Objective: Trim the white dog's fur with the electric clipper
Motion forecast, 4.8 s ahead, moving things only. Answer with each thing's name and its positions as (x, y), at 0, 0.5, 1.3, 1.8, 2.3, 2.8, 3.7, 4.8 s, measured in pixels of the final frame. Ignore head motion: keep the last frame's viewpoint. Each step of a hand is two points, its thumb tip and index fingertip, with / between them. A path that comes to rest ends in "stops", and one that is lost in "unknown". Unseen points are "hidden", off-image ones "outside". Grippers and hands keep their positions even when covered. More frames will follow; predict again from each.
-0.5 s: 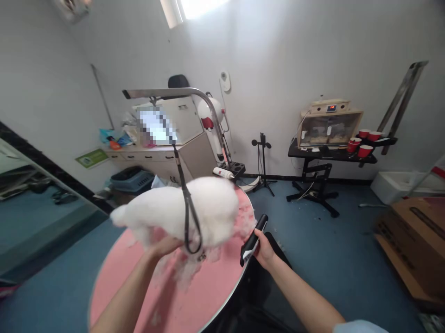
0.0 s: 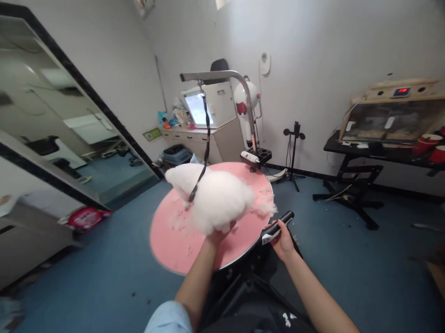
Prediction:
black electric clipper: (277, 227) (265, 226) (215, 177) (216, 177) (211, 180) (212, 181) (219, 184) (216, 187)
fluffy white dog: (208, 186) (204, 190) (190, 172) (184, 170) (181, 170) stops
right hand: (275, 218)/(273, 223) (260, 226)/(261, 228) (204, 189)/(210, 179) (202, 185)/(209, 181) (198, 190)/(206, 184) (200, 191)/(205, 186) (204, 192)/(210, 183) (204, 197)/(207, 189)

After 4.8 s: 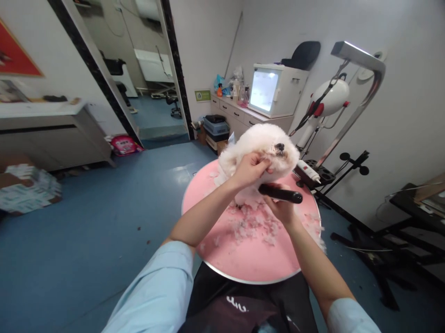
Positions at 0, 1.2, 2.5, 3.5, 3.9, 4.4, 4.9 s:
black electric clipper: (280, 193) (292, 193) (277, 207) (277, 210) (292, 194) (279, 184) (267, 188)
left hand: (271, 160)/(270, 171) (272, 157)/(261, 171) (276, 154)/(262, 169) (267, 154)/(266, 164) (272, 152)/(271, 162) (276, 150)/(274, 160) (277, 149)/(275, 159)
right hand: (262, 196)/(267, 189) (275, 194)/(282, 186) (266, 210)/(270, 198) (260, 208)/(264, 200) (267, 195)/(274, 187) (263, 188)/(270, 180) (252, 191)/(256, 183)

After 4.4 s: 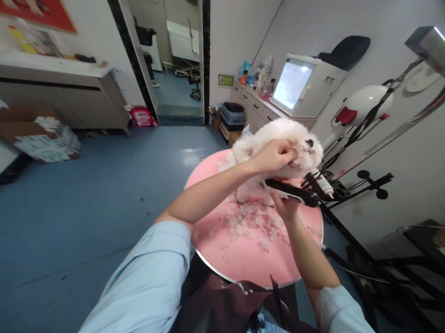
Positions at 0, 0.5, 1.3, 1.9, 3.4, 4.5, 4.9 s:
black electric clipper: (291, 192) (275, 193) (272, 197) (250, 213) (257, 196) (270, 215) (269, 211)
left hand: (296, 155)/(293, 166) (298, 154)/(293, 165) (301, 155)/(293, 168) (294, 157)/(290, 168) (316, 168)/(307, 172) (305, 157)/(297, 166) (301, 155)/(294, 166)
right hand: (271, 193)/(281, 186) (259, 193)/(265, 185) (253, 196)/(261, 190) (247, 208)/(246, 203) (248, 192)/(254, 187) (253, 205)/(258, 199) (253, 205)/(257, 199)

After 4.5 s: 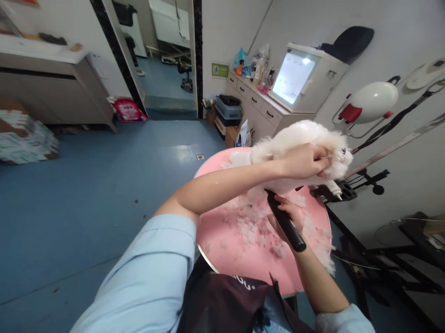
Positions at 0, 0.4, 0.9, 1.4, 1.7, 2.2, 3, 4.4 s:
black electric clipper: (285, 221) (282, 215) (279, 215) (271, 208) (277, 214) (266, 207) (266, 210) (302, 186)
fluffy white dog: (292, 157) (294, 156) (297, 157) (300, 161) (305, 165) (296, 163) (284, 166) (286, 156)
left hand: (328, 162)/(320, 173) (324, 161)/(317, 173) (318, 157)/(313, 169) (316, 156)/(305, 169) (313, 158)/(300, 172) (284, 151)/(267, 168) (278, 181)/(260, 189) (300, 142)/(288, 157)
right hand: (265, 211)/(272, 205) (265, 210)/(269, 204) (268, 214)/(271, 209) (266, 209)/(264, 204) (269, 212)/(267, 208) (263, 208)/(258, 204) (261, 212)/(259, 207) (282, 185)/(286, 177)

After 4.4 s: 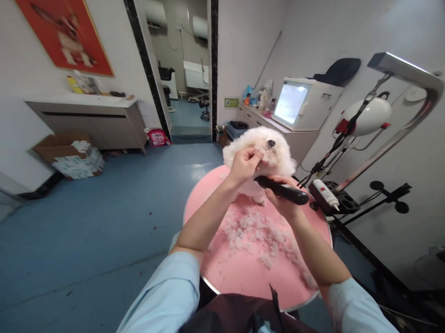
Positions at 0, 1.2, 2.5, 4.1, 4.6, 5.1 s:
black electric clipper: (282, 190) (274, 180) (270, 200) (283, 165) (281, 163) (257, 162)
fluffy white dog: (259, 160) (254, 156) (252, 153) (240, 162) (231, 164) (223, 167)
left hand: (268, 147)/(261, 161) (259, 143)/(253, 158) (255, 145)/(248, 161) (259, 196)/(255, 192) unknown
right hand: (262, 188)/(266, 181) (265, 185)/(267, 179) (261, 200)/(264, 193) (271, 172)/(276, 169) (268, 169)/(272, 164) (248, 170)/(252, 166)

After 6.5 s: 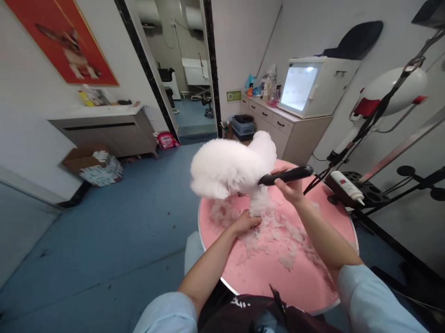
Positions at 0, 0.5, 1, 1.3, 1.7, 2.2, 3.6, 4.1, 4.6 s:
black electric clipper: (286, 176) (277, 178) (284, 176) (267, 185) (262, 175) (248, 187) (265, 192) (269, 186) (264, 194)
fluffy white dog: (234, 167) (232, 164) (232, 162) (231, 161) (231, 159) (233, 161) (236, 160) stops
right hand: (274, 181)/(276, 175) (267, 182)/(268, 181) (268, 178)/(271, 180) (257, 188)/(263, 188) (249, 187)/(255, 179) (239, 196)/(248, 184) (255, 197)/(262, 197) (257, 190)/(265, 188) (252, 198)/(263, 192)

